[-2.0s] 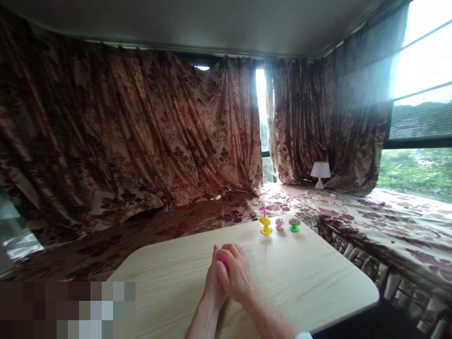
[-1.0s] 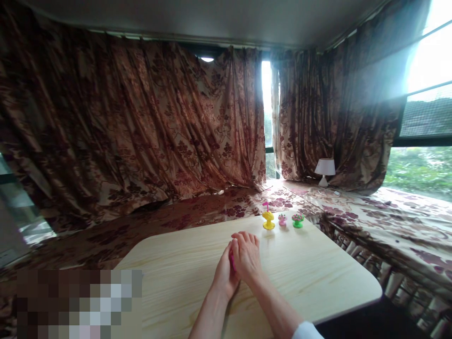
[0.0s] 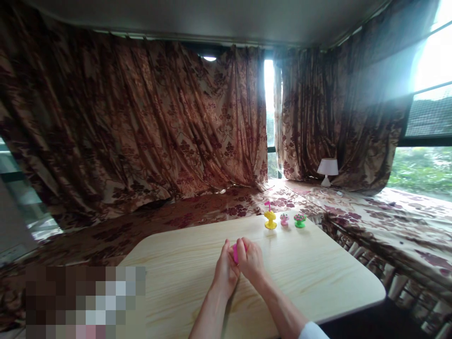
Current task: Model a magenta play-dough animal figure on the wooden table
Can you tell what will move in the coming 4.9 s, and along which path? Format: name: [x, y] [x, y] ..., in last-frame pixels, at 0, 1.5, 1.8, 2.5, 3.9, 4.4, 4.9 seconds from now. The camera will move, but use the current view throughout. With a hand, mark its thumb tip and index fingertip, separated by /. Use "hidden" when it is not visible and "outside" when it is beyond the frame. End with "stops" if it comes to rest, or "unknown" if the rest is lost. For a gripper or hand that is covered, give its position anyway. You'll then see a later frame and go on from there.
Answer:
magenta play-dough lump: [235, 253] [234, 258] [231, 259] [252, 282] [261, 296] [249, 275] [251, 284]
left hand: [233, 241]/[240, 242] [236, 240]/[248, 244] [230, 239]/[236, 247] [232, 307]/[225, 280] stops
right hand: [235, 242]/[236, 244] [236, 241]/[234, 247] [238, 241]/[232, 239] [258, 282]/[244, 272] [266, 308]/[254, 286] [244, 263]/[241, 254] [239, 260]/[239, 250]

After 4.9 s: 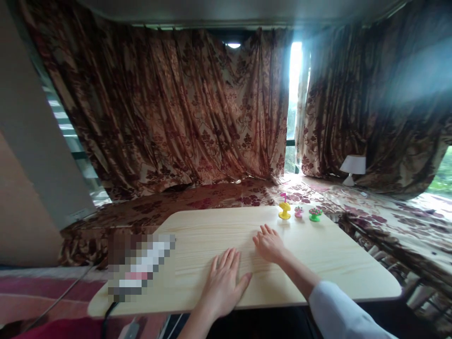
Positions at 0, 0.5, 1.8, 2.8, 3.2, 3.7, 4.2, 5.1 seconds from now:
magenta play-dough lump: [264, 259] [265, 267] [269, 271] [266, 258] [267, 257] [268, 257] [263, 243] [249, 253]
right hand: [254, 239]/[254, 231] [267, 279]/[261, 259] [273, 285]/[261, 265] [266, 261]/[257, 251] [267, 262]/[258, 252] [270, 266]/[260, 255] [265, 241]/[258, 232] [249, 255]/[241, 249]

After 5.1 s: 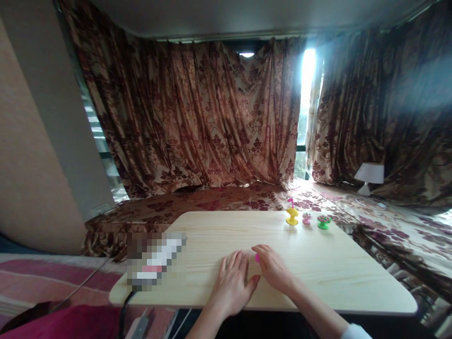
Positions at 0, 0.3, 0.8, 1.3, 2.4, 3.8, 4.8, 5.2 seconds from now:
magenta play-dough lump: [258, 258] hidden hidden hidden hidden hidden hidden [289, 280]
right hand: [258, 260]/[250, 253] [256, 241]/[255, 236] [260, 258]/[257, 256] [271, 245]/[267, 242] [261, 247]/[260, 241] [258, 258]/[253, 247] [260, 248]/[262, 244] [292, 289]/[281, 266]

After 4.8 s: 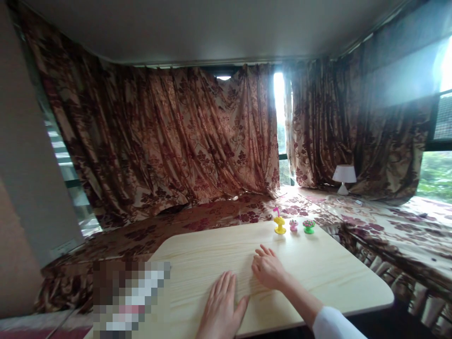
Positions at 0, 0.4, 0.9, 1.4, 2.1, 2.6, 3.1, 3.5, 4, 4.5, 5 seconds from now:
magenta play-dough lump: hidden [279, 294] [269, 276] hidden hidden [281, 280] [281, 290] [282, 299] [276, 282] hidden hidden
right hand: [249, 264]/[251, 260] [282, 303]/[270, 280] [265, 261]/[260, 258] [255, 284]/[248, 278] [268, 320]/[253, 303] [279, 268]/[273, 262] [255, 260]/[255, 255] [285, 306]/[272, 288] [271, 266]/[266, 263] [253, 274]/[248, 272] [285, 312]/[270, 297]

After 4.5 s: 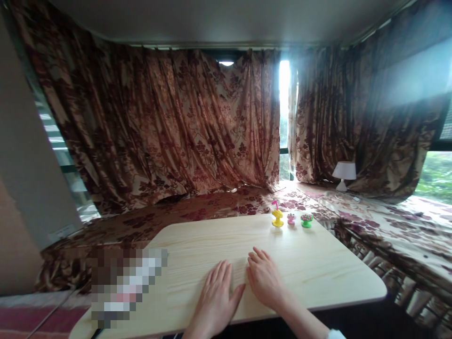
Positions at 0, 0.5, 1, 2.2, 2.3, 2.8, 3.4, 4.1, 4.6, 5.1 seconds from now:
magenta play-dough lump: hidden hidden hidden hidden hidden [274, 270] [262, 263] [245, 255] [232, 257] [235, 258]
left hand: [240, 287]/[233, 265] [240, 286]/[232, 264] [241, 286]/[233, 264] [241, 288]/[232, 265] [241, 287]/[233, 265] [240, 287]/[232, 264] [241, 287]/[233, 264] [238, 246]/[243, 240] [228, 245]/[237, 246] [228, 245]/[241, 246]
right hand: [250, 265]/[245, 263] [279, 302]/[266, 288] [249, 255]/[250, 248] [267, 293]/[258, 273] [252, 282]/[248, 267] [274, 255]/[271, 247] [251, 246]/[254, 237] [251, 244]/[242, 258] [239, 256]/[235, 251] [237, 261]/[233, 244]

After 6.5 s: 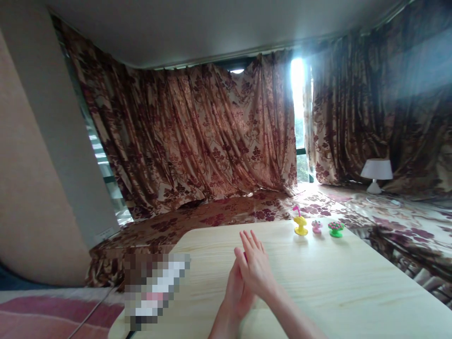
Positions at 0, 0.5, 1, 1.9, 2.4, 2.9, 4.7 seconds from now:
right hand: [240, 257]/[240, 238] [248, 255]/[247, 239] [253, 255]/[251, 239] [235, 260]/[231, 240] [238, 262]/[234, 242] [237, 271]/[234, 247] [271, 275]/[266, 255]

